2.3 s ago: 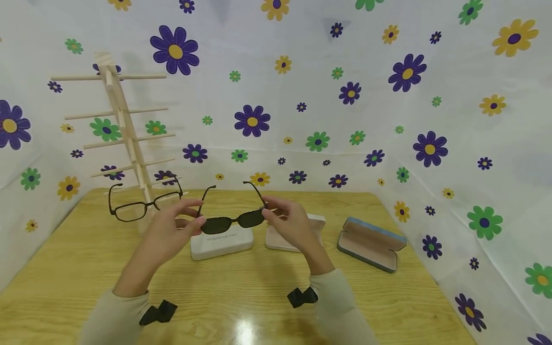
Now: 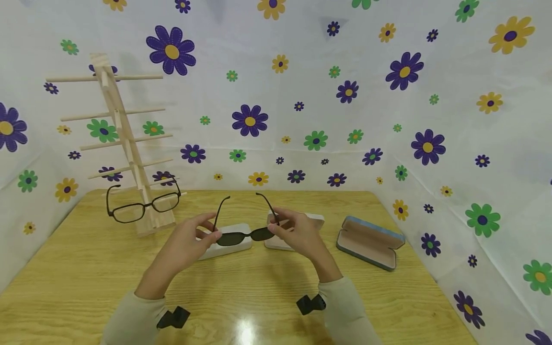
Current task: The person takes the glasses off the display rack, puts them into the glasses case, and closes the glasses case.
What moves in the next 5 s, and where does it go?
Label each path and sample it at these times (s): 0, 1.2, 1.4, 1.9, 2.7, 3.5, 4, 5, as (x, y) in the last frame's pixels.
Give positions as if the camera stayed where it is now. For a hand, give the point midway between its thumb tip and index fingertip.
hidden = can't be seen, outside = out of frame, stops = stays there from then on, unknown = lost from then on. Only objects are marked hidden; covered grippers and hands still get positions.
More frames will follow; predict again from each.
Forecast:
right hand: (273, 216) (271, 218) (271, 219) (270, 219) (267, 223) (266, 226) stops

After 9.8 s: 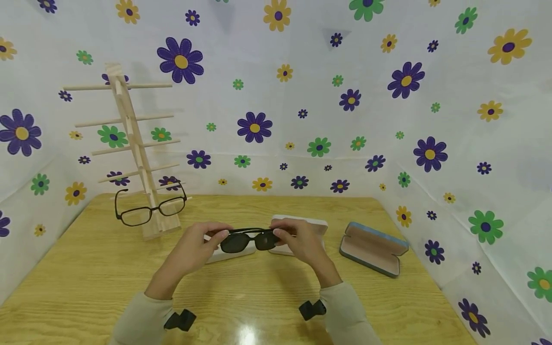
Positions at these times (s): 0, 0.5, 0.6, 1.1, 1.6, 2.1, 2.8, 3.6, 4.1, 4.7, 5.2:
black sunglasses: (250, 239) (251, 238) (252, 238) (263, 232) (285, 233) (296, 237) (298, 241) stops
left hand: (233, 229) (232, 229) (233, 228) (242, 223) (264, 223) (275, 225) (277, 231) (270, 224) (278, 213) (281, 216) (281, 217)
right hand: (274, 228) (277, 226) (277, 225) (289, 224) (308, 227) (319, 231) (320, 236) (324, 233) (322, 221) stops

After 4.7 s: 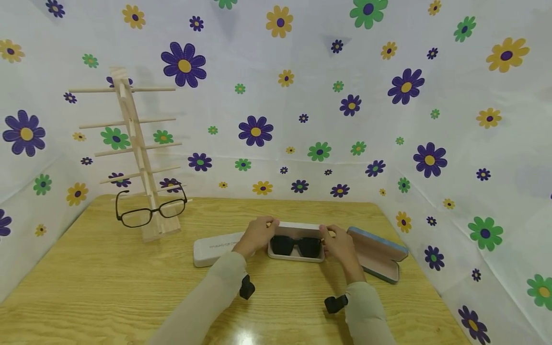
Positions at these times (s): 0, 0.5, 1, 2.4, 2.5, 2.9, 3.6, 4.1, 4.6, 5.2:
left hand: (281, 220) (280, 221) (281, 225) (280, 230) (280, 230) (280, 232) (280, 232) (280, 234) (280, 240) (280, 241)
right hand: (322, 224) (320, 227) (320, 232) (321, 238) (321, 238) (321, 239) (321, 241) stops

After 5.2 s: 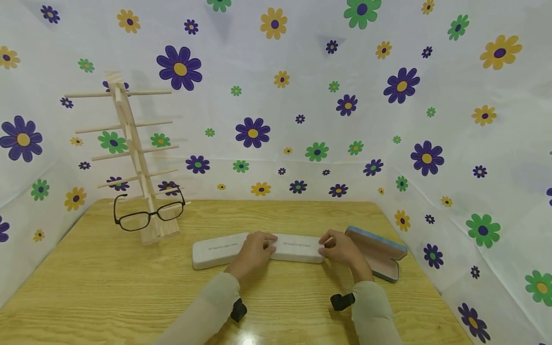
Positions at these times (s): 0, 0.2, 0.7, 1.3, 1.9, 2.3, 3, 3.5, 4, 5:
left hand: (279, 241) (277, 241) (252, 227) (198, 211) (130, 202) (129, 206) (130, 213) (130, 215) (130, 215) (134, 218)
right hand: (320, 245) (319, 243) (305, 230) (255, 213) (206, 202) (185, 207) (174, 216) (177, 209) (178, 204) (193, 200)

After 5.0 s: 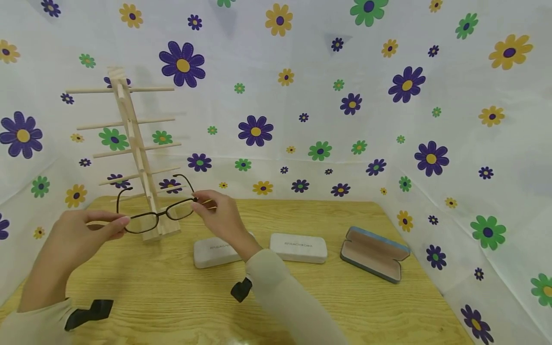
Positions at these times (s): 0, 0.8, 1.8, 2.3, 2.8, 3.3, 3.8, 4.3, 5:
black-framed clear eyeglasses: (161, 214) (195, 222) (236, 224) (242, 226) stops
left hand: (136, 217) (172, 221) (210, 212) (218, 214) (220, 216) stops
right hand: (196, 199) (229, 210) (266, 208) (269, 212) (270, 214) (268, 218) stops

